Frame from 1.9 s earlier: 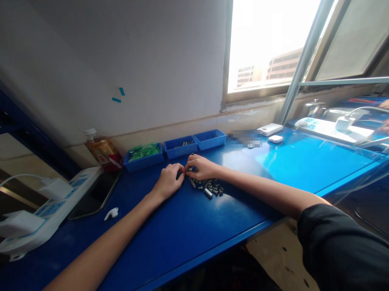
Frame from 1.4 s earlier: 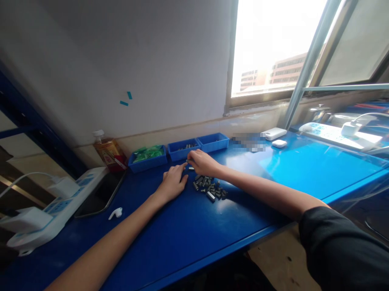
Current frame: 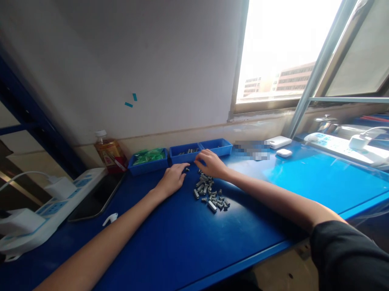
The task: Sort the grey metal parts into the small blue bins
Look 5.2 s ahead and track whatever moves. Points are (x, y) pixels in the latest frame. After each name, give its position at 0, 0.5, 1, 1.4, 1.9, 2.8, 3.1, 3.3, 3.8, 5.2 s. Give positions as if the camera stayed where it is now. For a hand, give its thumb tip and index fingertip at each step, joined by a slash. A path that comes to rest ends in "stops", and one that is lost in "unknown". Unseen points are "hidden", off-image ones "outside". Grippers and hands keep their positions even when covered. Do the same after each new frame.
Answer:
small grey screw: (187, 169) (195, 165) (201, 146) hidden hidden hidden hidden hidden hidden hidden
small grey screw: hidden hidden hidden hidden hidden (197, 172) (189, 163) (192, 165) (207, 148) hidden
left hand: (185, 174)/(191, 167) (194, 165)/(192, 160) (193, 167)/(195, 158) (194, 170)/(198, 167) (197, 174)/(198, 172) (196, 173)/(198, 174) (191, 163)/(188, 161) (192, 164)/(187, 160) (198, 175)/(204, 173) (195, 173)/(200, 169)
right hand: (196, 162)/(196, 162) (197, 168)/(194, 165) (203, 148)/(203, 148) (202, 162)/(198, 161) (199, 167)/(192, 163) (202, 145)/(200, 146) (196, 162)/(195, 158) (194, 168)/(192, 167) (206, 148)/(208, 147) (202, 155)/(203, 155)

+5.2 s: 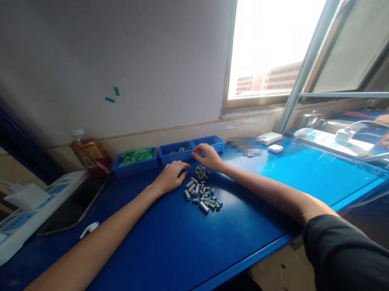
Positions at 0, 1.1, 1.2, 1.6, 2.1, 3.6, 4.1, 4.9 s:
small grey screw: hidden (189, 170) (189, 170) (190, 170) (200, 150) hidden hidden hidden
grey metal sleeve: hidden hidden hidden hidden hidden (190, 185) (188, 182) (178, 150)
left hand: (186, 173)/(191, 169) (188, 174)/(189, 174) (187, 174)/(189, 174) (187, 173)/(193, 170) (187, 171)/(187, 169) (182, 168)/(185, 165) (186, 181)/(189, 180) (179, 154)/(178, 148)
right hand: (194, 154)/(194, 153) (194, 173)/(191, 172) (192, 173)/(191, 173) (193, 177)/(190, 175) (200, 152)/(198, 146) (197, 174)/(188, 172) (183, 143)/(183, 140) (199, 194)/(198, 190)

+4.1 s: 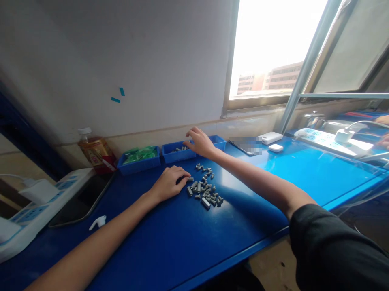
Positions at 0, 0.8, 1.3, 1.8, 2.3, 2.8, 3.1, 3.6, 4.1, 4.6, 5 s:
pile of grey metal parts: (204, 188) (204, 188) (204, 188) (204, 188) (209, 191) (208, 196) (209, 194) (207, 187) stops
grey metal sleeve: (190, 179) (181, 148) hidden hidden hidden hidden hidden hidden hidden hidden hidden
grey metal sleeve: hidden (194, 186) (192, 187) (185, 146) hidden hidden hidden hidden hidden hidden hidden
small grey screw: hidden hidden hidden (190, 192) (181, 172) (159, 175) (166, 177) (187, 163) (193, 152) hidden hidden
left hand: (189, 178)/(192, 178) (182, 153)/(181, 147) (186, 180)/(188, 177) (187, 193)/(190, 193) (181, 173)/(180, 174) (160, 175)/(158, 176) (166, 177)/(165, 177) (188, 169)/(190, 166) (189, 178)/(188, 178) (185, 176)/(187, 177) (184, 179)/(188, 177)
right hand: (186, 142)/(185, 138) (201, 191)/(200, 187) (198, 188)/(194, 186) (185, 146)/(187, 144) (195, 172)/(191, 165) (189, 197)/(182, 187) (188, 188)/(183, 181) (189, 160)/(187, 160) (194, 154)/(195, 157) (192, 182)/(190, 178) (194, 181)/(191, 180)

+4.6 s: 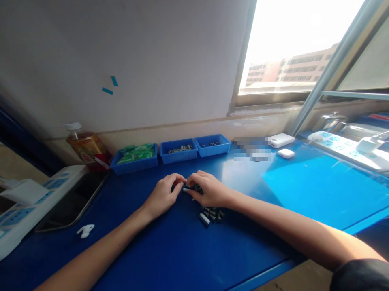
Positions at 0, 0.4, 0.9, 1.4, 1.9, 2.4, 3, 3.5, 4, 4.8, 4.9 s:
grey metal sleeve: (186, 189) (185, 188) (187, 146) hidden hidden hidden hidden hidden hidden hidden hidden
small grey screw: hidden hidden (183, 187) (177, 176) (207, 145) hidden hidden hidden hidden hidden hidden
small grey screw: hidden hidden hidden hidden hidden (186, 185) (187, 181) (206, 139) hidden hidden hidden
small grey screw: hidden hidden hidden hidden hidden hidden hidden (191, 191) (181, 180) hidden hidden
left hand: (183, 183)/(185, 183) (181, 186)/(186, 184) (183, 187)/(184, 189) (177, 176)/(174, 175) (186, 187)/(193, 178) (183, 187)/(184, 188) (190, 191)/(188, 184) (190, 194)/(192, 195) (183, 180)/(180, 176) (181, 182)/(181, 180) (181, 182)/(181, 181)
right hand: (190, 192)/(187, 187) (192, 189)/(188, 189) (188, 148)/(187, 146) (181, 180)/(179, 179) (204, 148)/(206, 142) (189, 189)/(188, 188) (191, 183)/(187, 185) (206, 139)/(208, 134) (184, 185)/(182, 184) (188, 183)/(187, 178) (186, 187)/(184, 183)

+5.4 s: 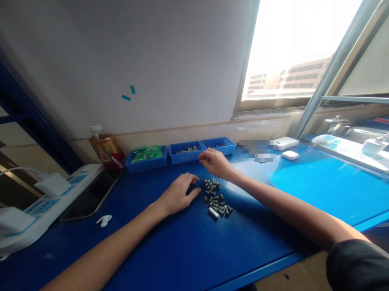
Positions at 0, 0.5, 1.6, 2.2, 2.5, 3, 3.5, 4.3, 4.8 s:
small grey screw: hidden hidden (200, 176) (211, 153) hidden hidden hidden hidden hidden
small grey screw: hidden hidden hidden hidden (204, 183) (210, 149) hidden hidden hidden
small grey screw: hidden hidden hidden hidden hidden (207, 195) (194, 179) (193, 179) (213, 142)
left hand: (199, 189)/(200, 182) (200, 194)/(201, 194) (198, 188)/(203, 182) (200, 191)/(204, 188) (194, 186)/(202, 185) (204, 201)/(211, 193) (194, 179)/(195, 175) (194, 176)/(191, 172) (205, 193)/(205, 190)
right hand: (202, 161)/(199, 160) (206, 179)/(204, 177) (202, 173)/(200, 169) (211, 157)/(210, 153) (207, 186)/(206, 188) (212, 151)/(209, 152) (200, 183)/(198, 176) (197, 184)/(197, 184) (214, 144)/(214, 142)

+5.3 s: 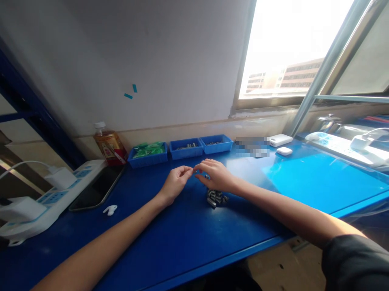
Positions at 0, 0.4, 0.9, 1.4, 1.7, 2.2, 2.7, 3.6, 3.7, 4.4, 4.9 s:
small grey screw: (193, 171) (206, 144) hidden hidden hidden hidden hidden hidden hidden hidden hidden
small grey screw: hidden (206, 183) (196, 176) (200, 159) (211, 131) hidden hidden hidden hidden hidden hidden
small grey screw: hidden hidden hidden hidden (204, 186) (195, 172) (206, 163) (206, 150) hidden hidden hidden
small grey screw: hidden hidden hidden hidden hidden hidden hidden (205, 184) (202, 183) (208, 138) hidden
small grey screw: hidden hidden hidden hidden hidden hidden hidden hidden hidden (214, 187) (195, 173)
left hand: (194, 169)/(196, 173) (203, 185)/(209, 177) (197, 178)/(196, 177) (200, 181)/(202, 172) (202, 189)/(206, 188) (198, 174)/(194, 172) (198, 177)/(198, 173) (201, 188)/(206, 184) (201, 187)/(202, 185) (198, 190)/(216, 186) (198, 176)/(195, 174)
right hand: (197, 176)/(194, 173) (208, 146)/(207, 146) (203, 175)/(200, 171) (202, 159)/(201, 159) (210, 134)/(211, 129) (198, 178)/(197, 177) (207, 165)/(205, 159) (207, 152)/(206, 150) (205, 174)/(202, 171) (207, 143)/(209, 137) (199, 179)/(195, 174)

